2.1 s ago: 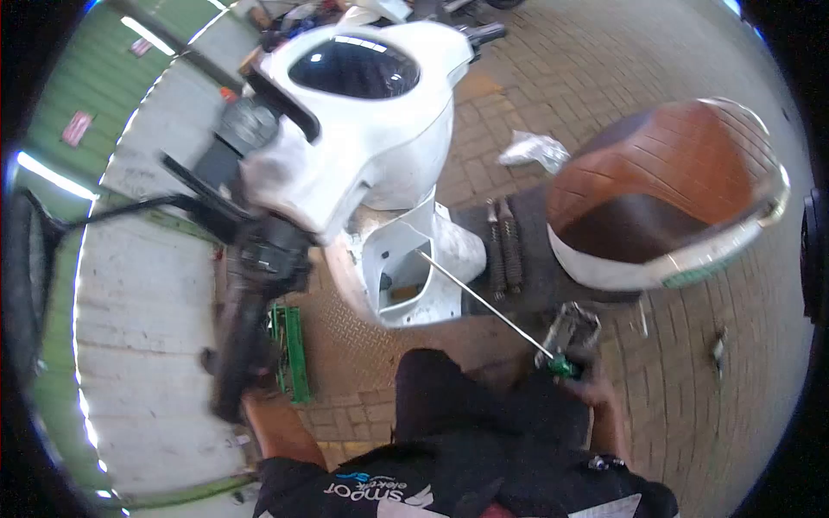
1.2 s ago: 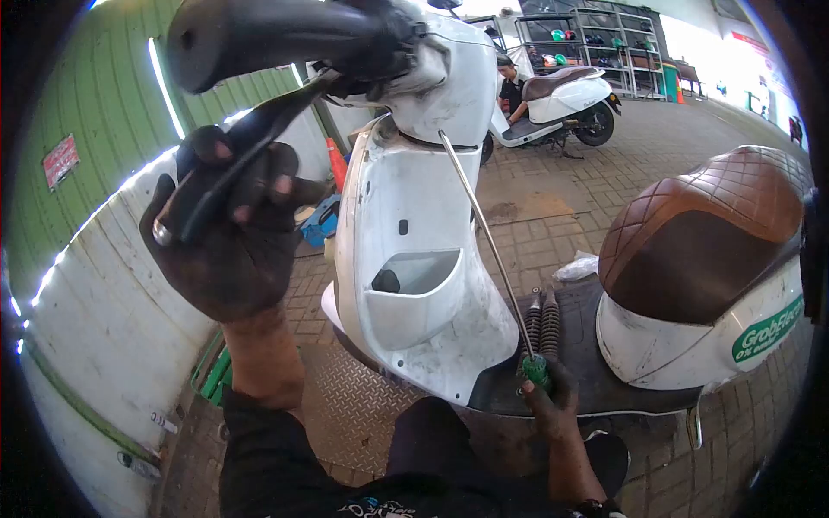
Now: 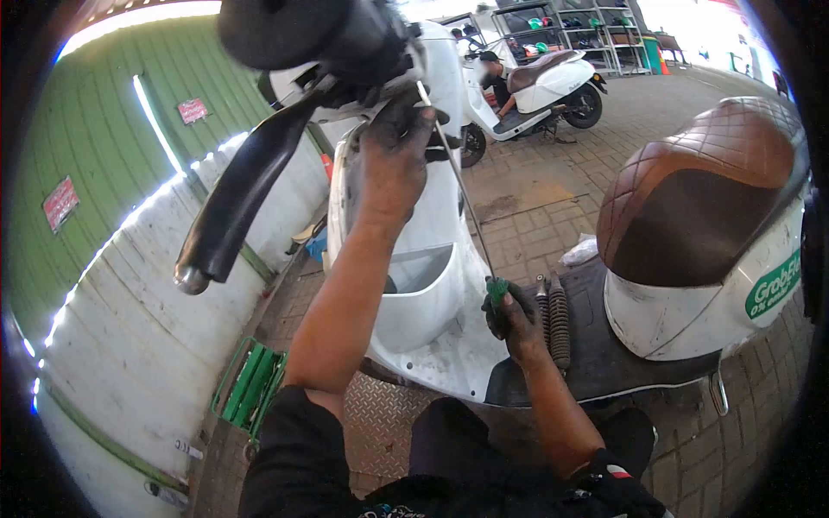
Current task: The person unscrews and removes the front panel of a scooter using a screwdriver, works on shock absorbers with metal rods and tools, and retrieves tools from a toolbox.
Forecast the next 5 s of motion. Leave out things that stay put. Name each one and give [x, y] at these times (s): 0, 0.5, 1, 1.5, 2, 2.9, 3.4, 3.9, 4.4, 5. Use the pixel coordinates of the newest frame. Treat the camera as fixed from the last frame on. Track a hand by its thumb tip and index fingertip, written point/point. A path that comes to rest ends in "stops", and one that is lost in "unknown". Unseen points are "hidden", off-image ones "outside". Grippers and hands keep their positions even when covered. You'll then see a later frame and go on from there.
long green-handled screwdriver: [470, 214] [477, 196] [478, 191] [478, 191] [477, 187] stops
left hand: [433, 112]/[427, 103] [425, 103]/[426, 98] [422, 99]/[427, 94] [428, 100]/[430, 93] stops
right hand: [505, 292]/[489, 284] [494, 277]/[485, 263] [494, 270]/[491, 257] [499, 269]/[495, 254] [500, 270]/[495, 258] [517, 256]/[490, 257] [516, 256]/[499, 256] [513, 264]/[500, 258] [518, 265]/[503, 259] [519, 265]/[494, 266]

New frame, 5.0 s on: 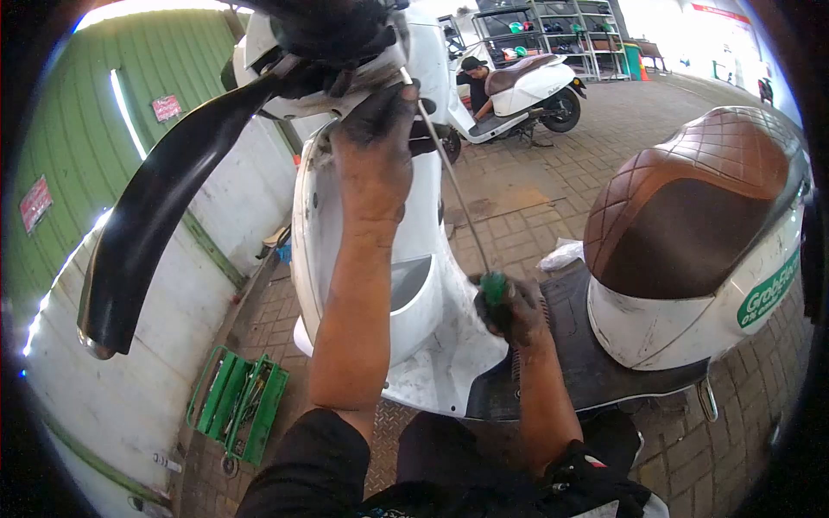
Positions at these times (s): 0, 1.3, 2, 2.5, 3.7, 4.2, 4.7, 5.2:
long green-handled screwdriver: [457, 192] [443, 201] [441, 198] [451, 196] [460, 193] [453, 193] [460, 223] [602, 361]
left hand: [415, 93]/[420, 93] [440, 118]/[434, 120] [433, 108]/[430, 108] [433, 94]/[427, 101] [429, 89]/[426, 92] [410, 85]/[421, 79] [391, 93]/[411, 87] [515, 357]/[505, 349]
right hand: [507, 282]/[479, 282] [502, 313]/[480, 300] [517, 299]/[496, 290] [524, 293]/[503, 280] [533, 288]/[502, 276] [502, 291]/[493, 272] [519, 324]/[513, 307] [633, 423]/[634, 415]

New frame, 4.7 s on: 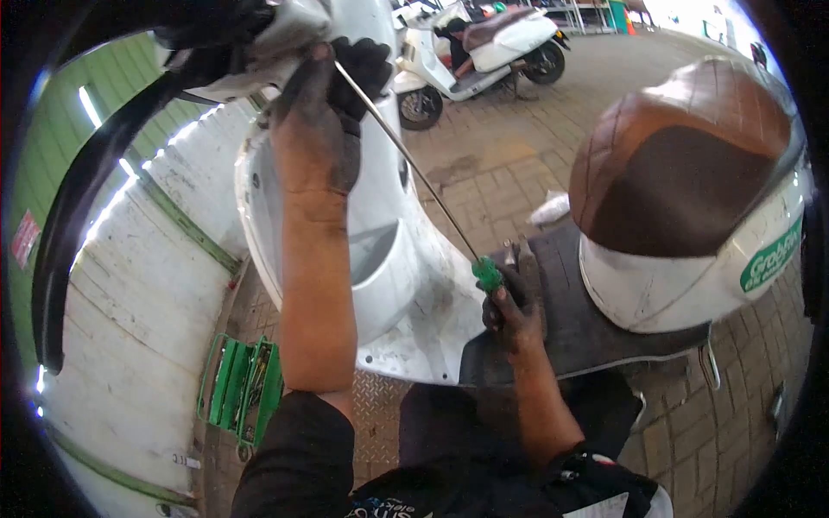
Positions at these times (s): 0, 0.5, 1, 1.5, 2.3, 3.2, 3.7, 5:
long green-handled screwdriver: [425, 184] [596, 323] [579, 330] [553, 292] [475, 135] [443, 125] [445, 126] [457, 125]
scooter handlebar with white housing: [311, 32] [311, 32] [312, 40] [312, 46] [336, 33] stops
left hand: [313, 55]/[339, 45] [502, 321]/[492, 312] [303, 302]/[286, 242] unknown
right hand: [497, 290]/[493, 270] [631, 393]/[633, 382] [614, 398]/[612, 390] [596, 366]/[592, 359] [509, 216]/[494, 215] [479, 193]/[463, 198] [479, 195]/[465, 189] [499, 188]/[472, 198]

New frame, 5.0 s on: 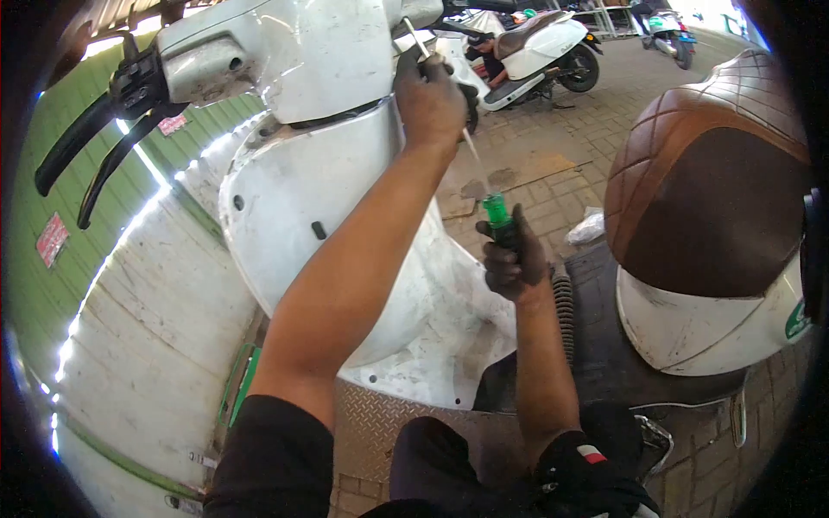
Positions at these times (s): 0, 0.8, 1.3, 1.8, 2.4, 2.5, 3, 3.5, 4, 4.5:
long green-handled screwdriver: [468, 140] [470, 145] [470, 135] [479, 129] [486, 128] [487, 126] [479, 134] stops
left hand: [438, 67]/[432, 56] [462, 101]/[467, 105] [469, 109]/[461, 109] [465, 114]/[456, 127] [456, 113]/[454, 125] [458, 112]/[456, 123] [464, 107]/[463, 120] [461, 102]/[465, 115] [450, 96]/[449, 102] [448, 84]/[447, 86]
right hand: [519, 212]/[485, 226] [511, 241]/[493, 230] [499, 237]/[508, 222] [522, 228]/[503, 222] [515, 231]/[508, 221] [524, 226]/[511, 218] [514, 237]/[494, 234] [518, 235]/[500, 223] [516, 246]/[498, 229] [507, 237]/[505, 225]

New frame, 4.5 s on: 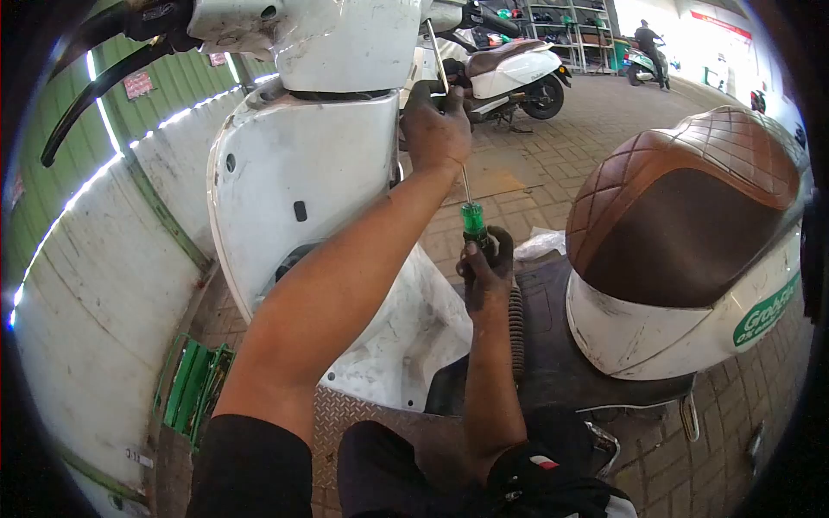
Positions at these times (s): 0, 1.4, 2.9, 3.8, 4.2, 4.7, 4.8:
long green-handled screwdriver: [457, 145] [556, 302] [532, 349] stops
scooter handlebar with white housing: [345, 31] hidden hidden [319, 18] [128, 56] [176, 56] [176, 56]
dark metal T-handle socket wrench: hidden [537, 453] hidden outside outside [632, 479] [546, 364]
left hand: [452, 90]/[449, 92] [490, 176]/[490, 162] [253, 321]/[233, 307] unknown
right hand: [483, 241]/[478, 230] [560, 409]/[577, 388] [580, 457]/[585, 453] [646, 514]/[626, 505] unknown

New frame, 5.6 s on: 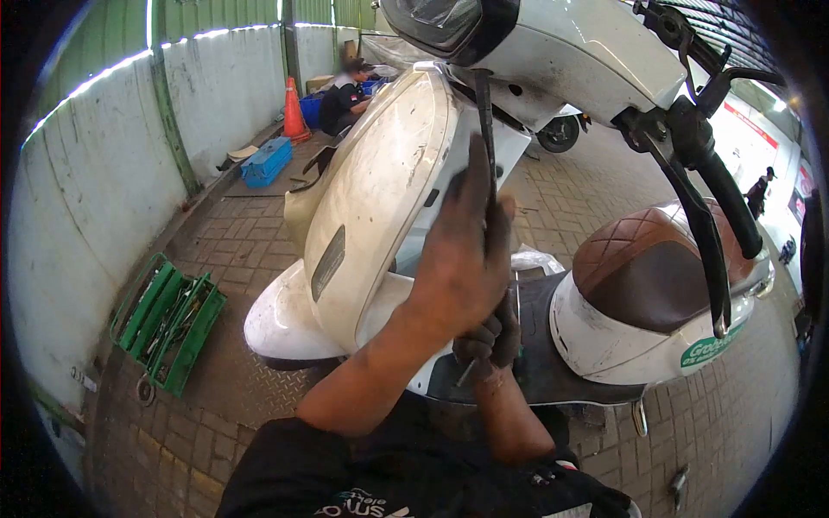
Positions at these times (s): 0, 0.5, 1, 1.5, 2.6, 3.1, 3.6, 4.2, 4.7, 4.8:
dark metal T-handle socket wrench: [491, 214] [505, 211] [504, 218] [505, 223] [503, 225] [500, 226] [502, 226] [529, 338] [540, 366] [543, 362]
left hand: [509, 217]/[474, 151] [500, 342]/[492, 301] [518, 313]/[506, 305] [513, 320]/[508, 312] [509, 334]/[506, 325] [507, 332]/[500, 325] [512, 319]/[507, 304] [500, 369]/[501, 367] [524, 382]/[518, 376] [529, 376]/[524, 372]
right hand: [511, 294]/[488, 284] [512, 309]/[510, 286] [509, 322]/[536, 261] [499, 278]/[508, 256] [480, 261]/[496, 244] [483, 262]/[491, 241] [466, 182]/[478, 169] [612, 286]/[606, 260] [538, 493]/[539, 499] [523, 493]/[524, 499]

